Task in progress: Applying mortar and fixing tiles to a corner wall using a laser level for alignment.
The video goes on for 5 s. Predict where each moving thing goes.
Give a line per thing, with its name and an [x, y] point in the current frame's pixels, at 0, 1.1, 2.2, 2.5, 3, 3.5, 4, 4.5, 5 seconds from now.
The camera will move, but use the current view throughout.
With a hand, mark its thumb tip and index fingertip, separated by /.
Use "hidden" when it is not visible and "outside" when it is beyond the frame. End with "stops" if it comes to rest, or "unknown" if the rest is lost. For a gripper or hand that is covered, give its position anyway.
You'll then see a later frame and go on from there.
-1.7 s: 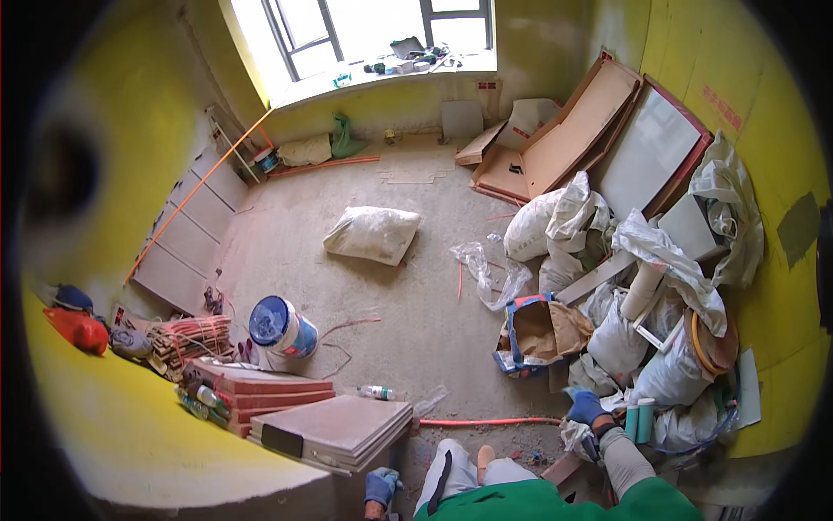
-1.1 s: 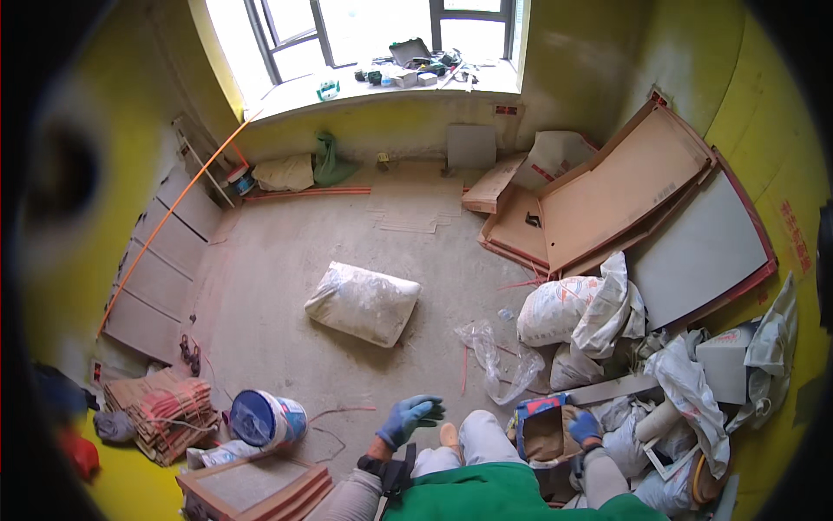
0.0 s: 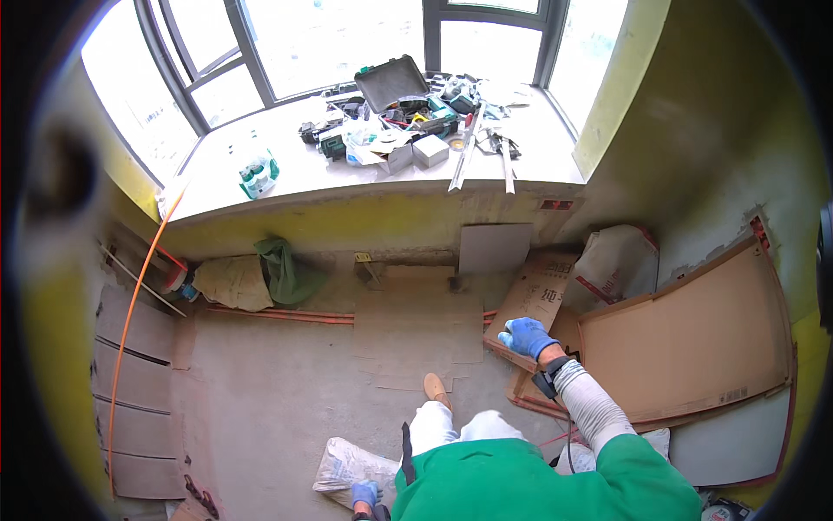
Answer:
long metal straightedge: [469, 145] [471, 139] [518, 136] [520, 138] [527, 139] [483, 104] stops
small brown cardboard box: [392, 155] [392, 155] [392, 155] [392, 155] [390, 155] [401, 154] [407, 155] [428, 152] [428, 145]
green cutting disc: hidden [390, 138] [390, 138] [390, 138] [390, 138] [393, 142] [399, 143] [415, 147] [416, 147]
left hand: [380, 485]/[385, 487] [325, 341]/[329, 345] [316, 241]/[318, 250] [342, 174]/[345, 185] [360, 179]/[363, 188] [407, 159]/[409, 172] [421, 164]/[426, 172] [391, 175]/[390, 175] [390, 175]/[386, 169]
right hand: [501, 336]/[508, 334] [479, 184]/[485, 187] [566, 172]/[569, 173] [562, 182]/[565, 185] [565, 180]/[564, 183] [486, 148]/[489, 142] [401, 158]/[395, 148] [424, 163]/[416, 159] [430, 157]/[420, 156]

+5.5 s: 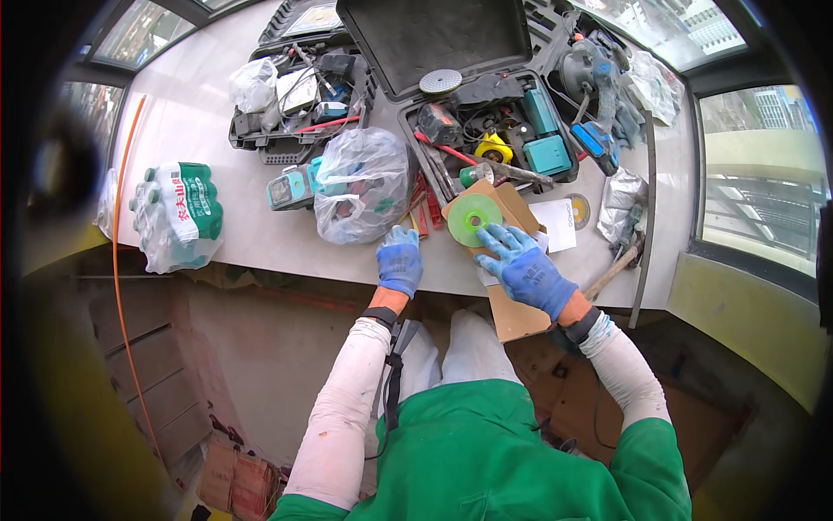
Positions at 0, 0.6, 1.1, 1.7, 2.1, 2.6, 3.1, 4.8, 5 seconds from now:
small yellow tile wedge: [414, 221] [414, 221] [416, 221] [417, 221] [419, 221] hidden hidden outside outside
left hand: [412, 241]/[410, 238] [404, 235]/[397, 221] [407, 258]/[400, 251] [362, 404]/[361, 404] [432, 455]/[436, 459] [441, 466]/[445, 465] [464, 476]/[470, 472] outside outside
right hand: [503, 269]/[483, 256] [450, 250]/[445, 238] [410, 219]/[412, 219] [410, 224]/[414, 216] [414, 213]/[418, 208] [402, 190]/[404, 181] [345, 311]/[340, 305] outside outside

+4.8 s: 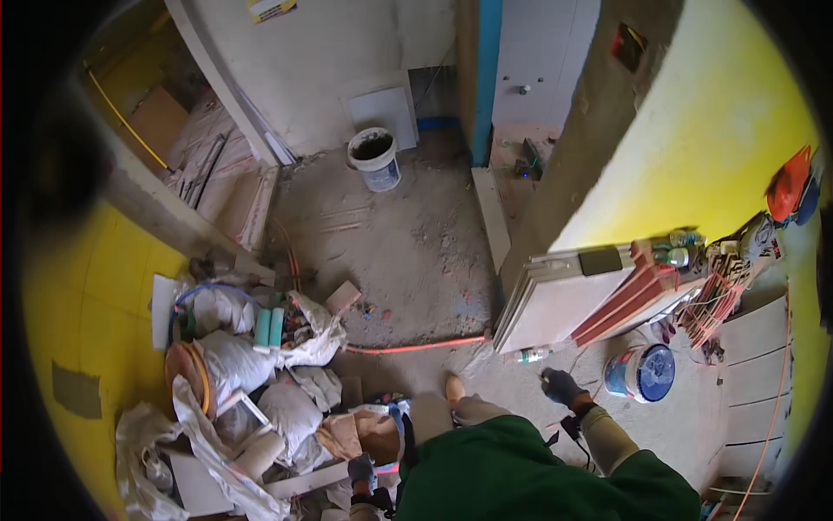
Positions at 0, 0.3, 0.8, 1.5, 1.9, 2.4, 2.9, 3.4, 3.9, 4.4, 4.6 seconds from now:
small yellow tile wedge: [543, 379] [492, 290] [493, 205] [513, 158] [555, 160] [554, 147] [524, 133] [510, 145] hidden hidden hidden
left hand: [373, 454]/[373, 461] [358, 413]/[356, 413] [324, 243]/[324, 247] [382, 185]/[376, 195] [430, 126]/[424, 133] [459, 116]/[453, 121] [494, 136]/[491, 139] [504, 129]/[497, 133] [501, 134]/[502, 133] [494, 135]/[497, 133] [493, 135]/[495, 133]
right hand: [548, 386]/[550, 384] [498, 301]/[502, 297] [493, 221]/[495, 221] [514, 172]/[517, 174] [556, 171]/[558, 174] [556, 156]/[557, 157] [527, 141]/[527, 141] [513, 152]/[512, 150] [499, 161]/[499, 161] [493, 170]/[492, 171] [492, 170]/[492, 171]

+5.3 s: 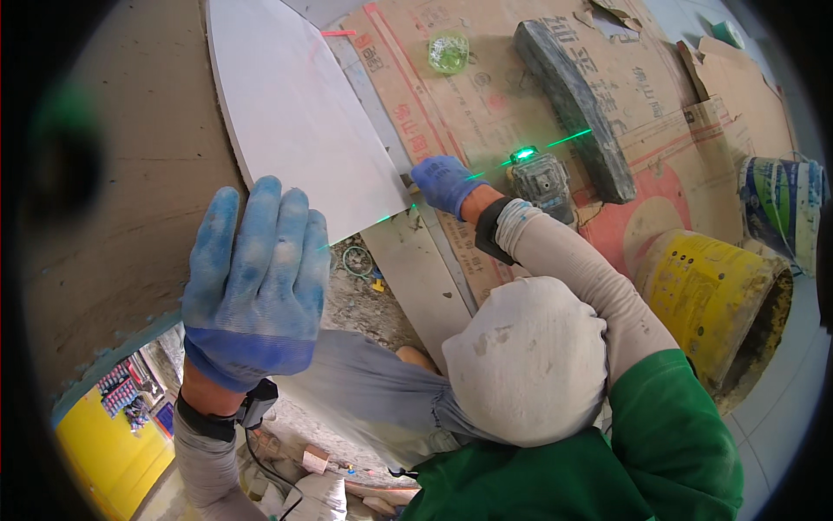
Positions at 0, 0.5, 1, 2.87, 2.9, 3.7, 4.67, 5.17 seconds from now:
yellow-handled trowel: [694, 438] [694, 438] [694, 438] [694, 438] [694, 438] [694, 438] [694, 438] [702, 416]
left hand: [297, 260]/[303, 222] [293, 252]/[302, 225] [304, 252]/[318, 220] [213, 302]/[226, 294] [207, 301]/[219, 290] [155, 245]/[174, 199] [150, 162]/[167, 137] unknown
right hand: [421, 188]/[418, 184] [420, 190]/[422, 191] [429, 168]/[426, 164] [438, 81]/[445, 87] [426, 86]/[431, 88] [317, 91]/[311, 83] unknown

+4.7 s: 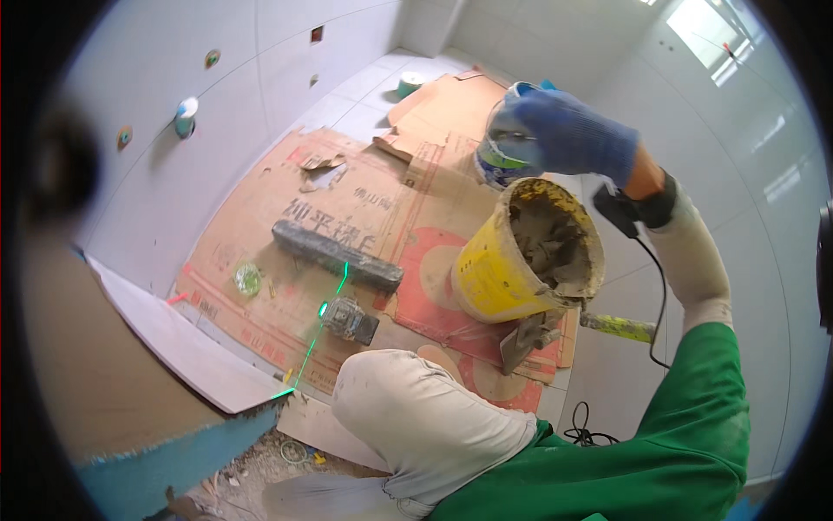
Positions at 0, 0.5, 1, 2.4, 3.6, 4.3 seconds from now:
yellow-handled trowel: [586, 319] [580, 306] [553, 221] [244, 310] [128, 214] [105, 232]
right hand: [508, 143]/[502, 133] [607, 326]/[617, 308] [581, 238]/[579, 234] [324, 283]/[301, 268] [183, 214]/[195, 193] [138, 220]/[147, 210]

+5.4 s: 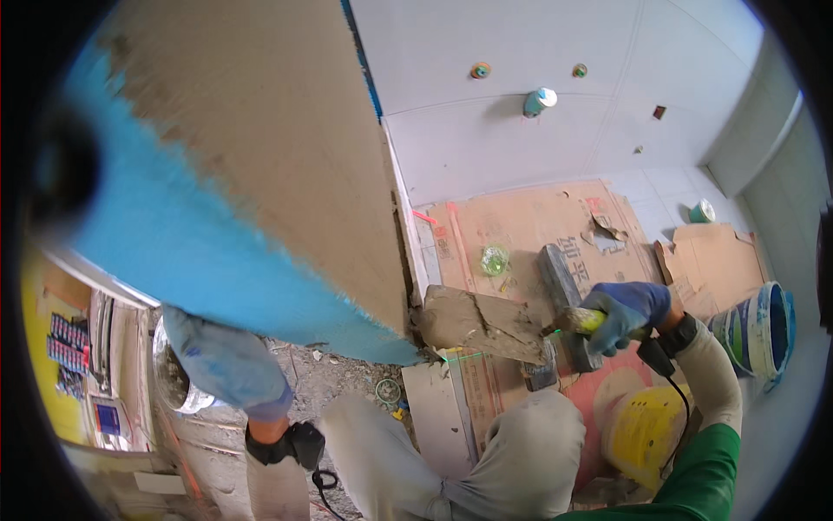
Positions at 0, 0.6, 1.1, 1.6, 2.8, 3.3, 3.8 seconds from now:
yellow-handled trowel: [508, 327] [712, 473] [672, 506] [667, 506] [528, 280] [482, 263] [497, 317]
left hand: [215, 308]/[171, 293] [255, 290]/[190, 274] [204, 319]/[170, 277] [212, 295]/[204, 245] [217, 315]/[160, 318] [212, 301]/[158, 308] [208, 315]/[170, 292]
right hand: [595, 352]/[588, 349] outside/[700, 517] outside outside [593, 357]/[582, 307] [568, 307]/[543, 269] [595, 366]/[565, 321]

